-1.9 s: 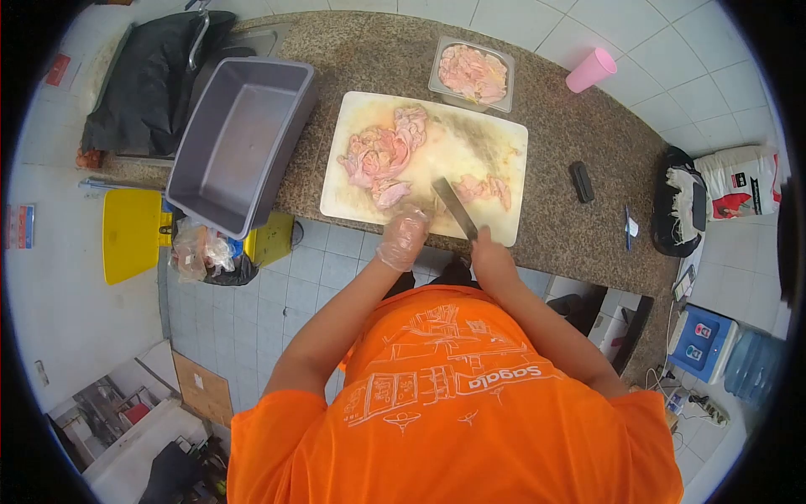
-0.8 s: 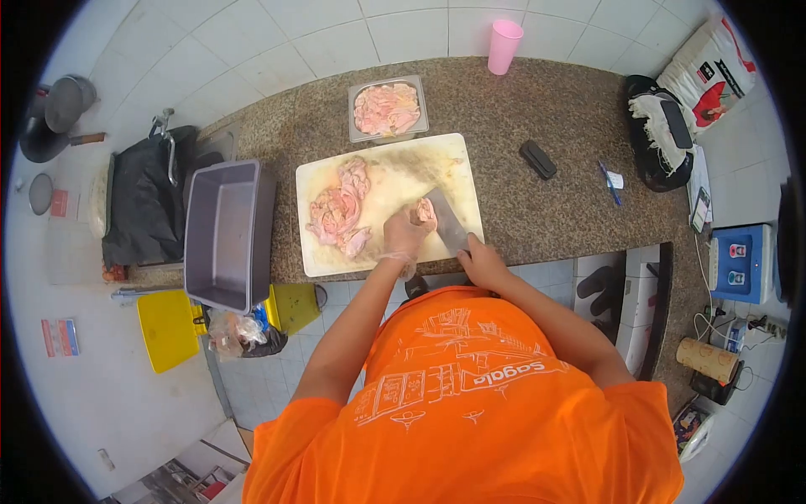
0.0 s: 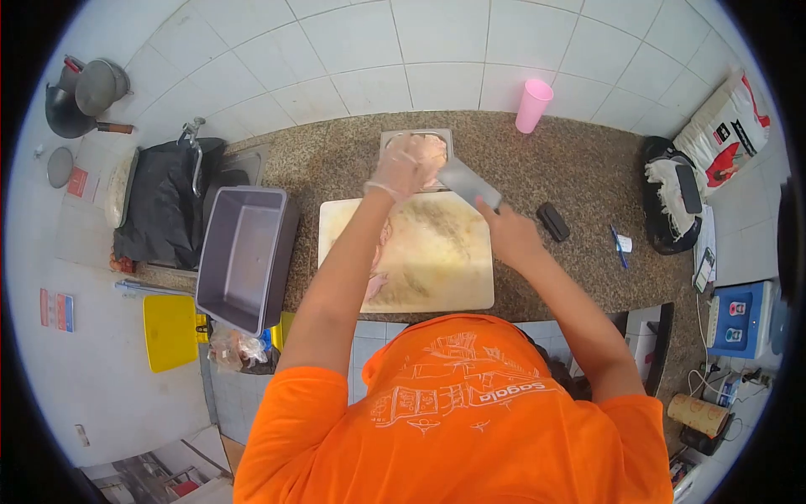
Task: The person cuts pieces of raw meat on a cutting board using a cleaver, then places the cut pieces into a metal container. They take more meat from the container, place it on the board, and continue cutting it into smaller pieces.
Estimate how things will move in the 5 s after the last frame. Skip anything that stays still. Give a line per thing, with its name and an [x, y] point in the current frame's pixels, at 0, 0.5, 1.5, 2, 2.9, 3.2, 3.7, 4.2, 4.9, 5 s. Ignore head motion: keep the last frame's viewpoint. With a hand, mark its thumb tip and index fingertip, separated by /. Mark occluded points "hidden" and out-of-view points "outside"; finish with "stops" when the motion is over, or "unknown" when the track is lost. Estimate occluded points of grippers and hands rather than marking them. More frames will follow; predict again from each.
steel cleaver with black handle: [476, 190] [521, 219] [486, 262] [482, 271] [464, 271] [440, 285] [419, 266] [492, 290] [486, 282] [461, 279]
long strip of raw meat: hidden hidden [353, 246] [335, 241] [424, 271] [434, 262] [424, 255] [428, 256] [434, 264] [425, 270]
left hand: [426, 157]/[419, 141] [437, 168]/[441, 143] [380, 242]/[372, 242] [340, 219]/[346, 220] [408, 281]/[403, 282] [415, 281]/[409, 282] [412, 272]/[405, 267] [421, 283]/[416, 279] [429, 280]/[417, 281] [426, 279]/[414, 282]
right hand: [498, 226]/[484, 200] [537, 261]/[535, 234] [496, 303]/[501, 282] [495, 308]/[500, 287] [478, 300]/[486, 295] [461, 310]/[467, 303] [440, 286]/[446, 280] [500, 321]/[509, 312] [499, 312]/[505, 308] [479, 307]/[487, 302]

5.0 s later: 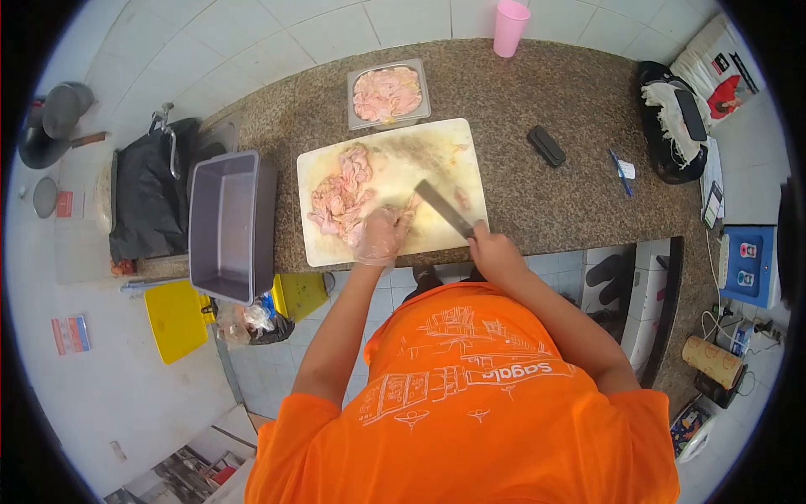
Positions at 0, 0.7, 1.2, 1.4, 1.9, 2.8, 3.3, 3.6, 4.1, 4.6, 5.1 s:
steel cleaver with black handle: [450, 213] [398, 169] [451, 215] [464, 197] [462, 206] [475, 236] [453, 220] [405, 201] [438, 225] [449, 225] [399, 185]
long strip of raw meat: [411, 208] [413, 212] [411, 209] [407, 203] [426, 212] [415, 215] [418, 216] [413, 225] [393, 224] [416, 216] [410, 220]
left hand: [412, 217]/[400, 223] [410, 219]/[399, 222] [399, 196]/[392, 194] [392, 178]/[393, 180] [413, 212]/[403, 209] [402, 200]/[399, 192] [404, 221]/[387, 214] [411, 235]/[404, 231] [385, 215]/[387, 204] [404, 222]/[397, 224] [406, 235]/[407, 233]
right hand: [473, 243]/[481, 236] [424, 195]/[424, 189] [478, 243]/[484, 238] [480, 226]/[487, 223] [482, 236]/[484, 234] [492, 266]/[498, 255] [473, 251]/[478, 247] [431, 223]/[431, 214] [458, 250]/[465, 242] [467, 257]/[475, 251] [422, 212]/[424, 199]

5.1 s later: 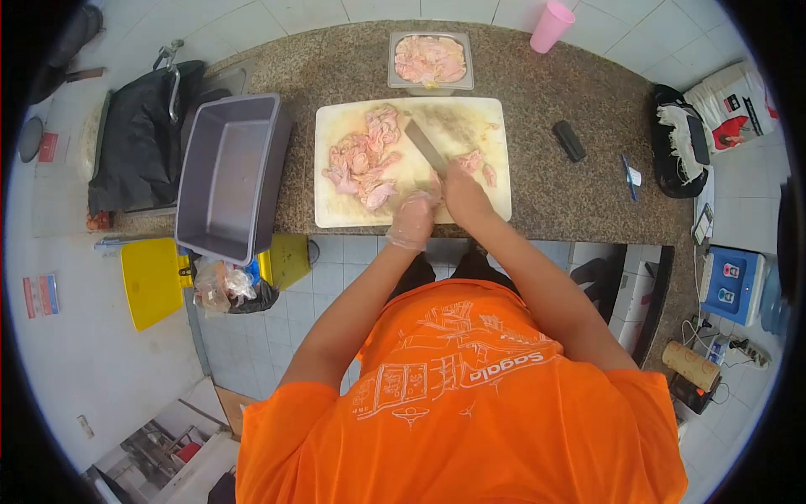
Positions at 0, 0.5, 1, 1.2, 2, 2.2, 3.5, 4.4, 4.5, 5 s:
steel cleaver with black handle: [431, 151] [482, 193] [432, 174] [428, 168] [479, 186] [475, 181] [544, 135] [546, 167] [550, 169] [550, 176]
long strip of raw meat: [436, 189] [443, 187] [463, 165] [463, 165] [461, 170] [464, 158] hidden hidden hidden hidden
left hand: [431, 203]/[431, 201] [435, 181]/[431, 182] [423, 204]/[428, 203] [423, 201]/[425, 198] [465, 178]/[456, 166] [467, 163]/[459, 153] [433, 71]/[426, 69] [426, 80]/[417, 74] [426, 77]/[419, 73] [420, 76]/[430, 70]
right hand: [451, 182]/[453, 170] [490, 228]/[497, 223] [457, 205]/[461, 197] [453, 194]/[452, 184] [481, 209]/[490, 203] [479, 199]/[482, 187] [558, 183]/[558, 153] [554, 215]/[557, 187] [558, 216]/[560, 189] [556, 220]/[559, 194]

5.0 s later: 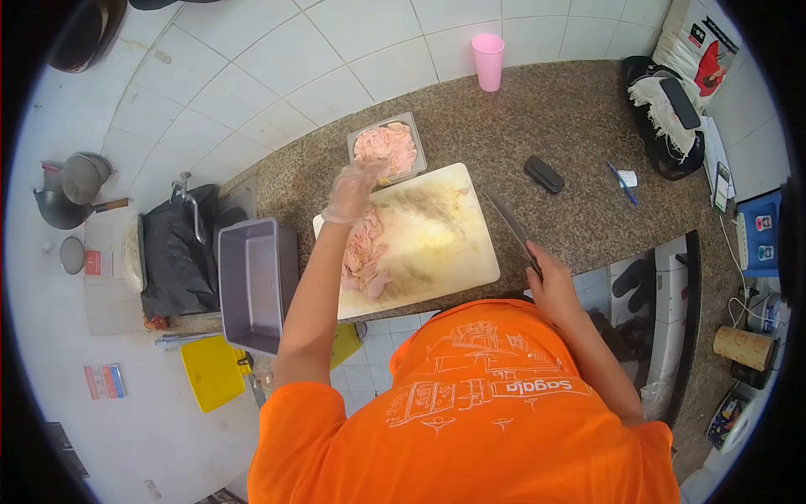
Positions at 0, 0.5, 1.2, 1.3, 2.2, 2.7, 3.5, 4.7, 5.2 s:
steel cleaver with black handle: [515, 231] [518, 234] [501, 248] [495, 250] [444, 219] [479, 252] [476, 243] [531, 217] [549, 211]
small scrap of raw meat: [378, 170] [368, 169] [436, 238] [435, 233] [436, 241] [440, 243] [440, 245] [376, 150] hidden
left hand: [373, 176]/[380, 168] [366, 174]/[362, 175] [438, 244]/[440, 229] [439, 243]/[437, 224] [436, 251]/[437, 245] [428, 242]/[424, 239] [437, 255]/[436, 252] [384, 154]/[383, 155] [396, 136]/[392, 141]
right hand: [531, 272]/[530, 245] [531, 273]/[529, 246] [514, 286]/[518, 274] [510, 285]/[513, 275] [472, 251]/[475, 245] [506, 281]/[509, 271] [506, 274]/[505, 264] [539, 247]/[549, 239] [556, 245]/[562, 239]

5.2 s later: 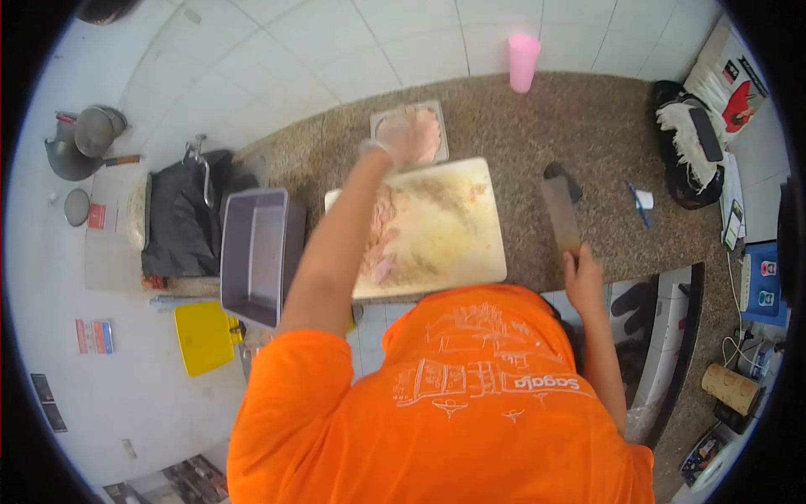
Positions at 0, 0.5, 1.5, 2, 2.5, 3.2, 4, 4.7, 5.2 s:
steel cleaver with black handle: [564, 219] [542, 234] [519, 237] [471, 247] [411, 241] [493, 261] [488, 244] [438, 212] [485, 245]
thick piece of raw meat: hidden [373, 216] [411, 217] [434, 249] [448, 234] [445, 238] [452, 237] [443, 240] [441, 241]
left hand: [421, 122]/[417, 127] [368, 214]/[363, 221] [408, 215]/[414, 206] [423, 256]/[412, 262] [423, 263]/[417, 267] [412, 186]/[406, 181] [451, 231]/[439, 230] [435, 246]/[434, 247] [430, 229]/[432, 226]
right hand: [567, 254]/[574, 249] [551, 269]/[558, 262] [530, 274]/[536, 264] [490, 277]/[497, 274] [439, 258]/[438, 252] [505, 293]/[510, 286] [503, 281]/[513, 269] [462, 238]/[466, 237] [496, 279]/[504, 273]

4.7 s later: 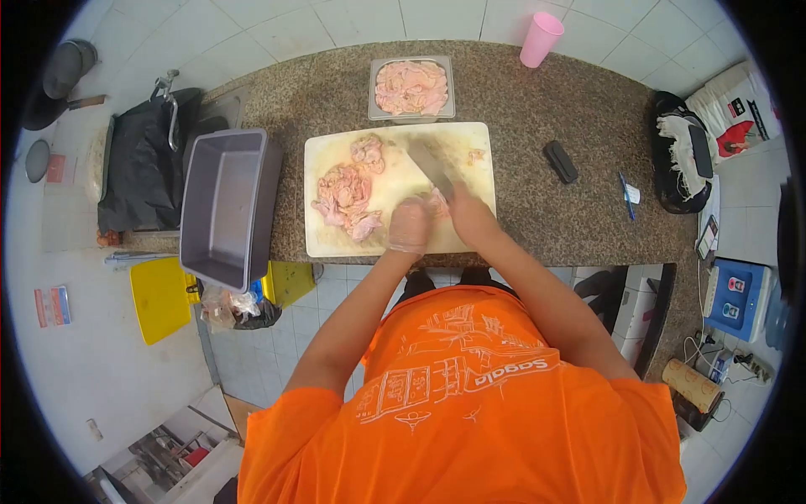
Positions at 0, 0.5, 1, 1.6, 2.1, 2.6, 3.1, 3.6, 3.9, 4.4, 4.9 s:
steel cleaver with black handle: [435, 171] [483, 212] [448, 212] [463, 225] [407, 202] [430, 216] [456, 208] [446, 82] [487, 105] [529, 179] [524, 212]
thick piece of raw meat: [436, 202] [438, 202] [428, 204] [413, 213] [433, 193] [433, 193] [430, 190] [430, 81] hidden hidden hidden
left hand: [424, 207]/[422, 208] [426, 188]/[426, 185] [419, 224]/[417, 224] [405, 214]/[403, 226] [406, 234]/[410, 230] [386, 210]/[388, 216] [439, 199]/[429, 187] [422, 70]/[423, 72] [445, 82]/[441, 68] [438, 94]/[436, 78] [444, 91]/[438, 80]
right hand: [457, 201]/[460, 201] [490, 248]/[499, 244] [472, 243]/[476, 233] [483, 256]/[488, 251] [428, 229]/[435, 220] [452, 241]/[462, 237] [467, 239]/[473, 231] [469, 108]/[468, 92] [511, 142]/[508, 119] [539, 222]/[542, 198] [535, 255]/[538, 235]

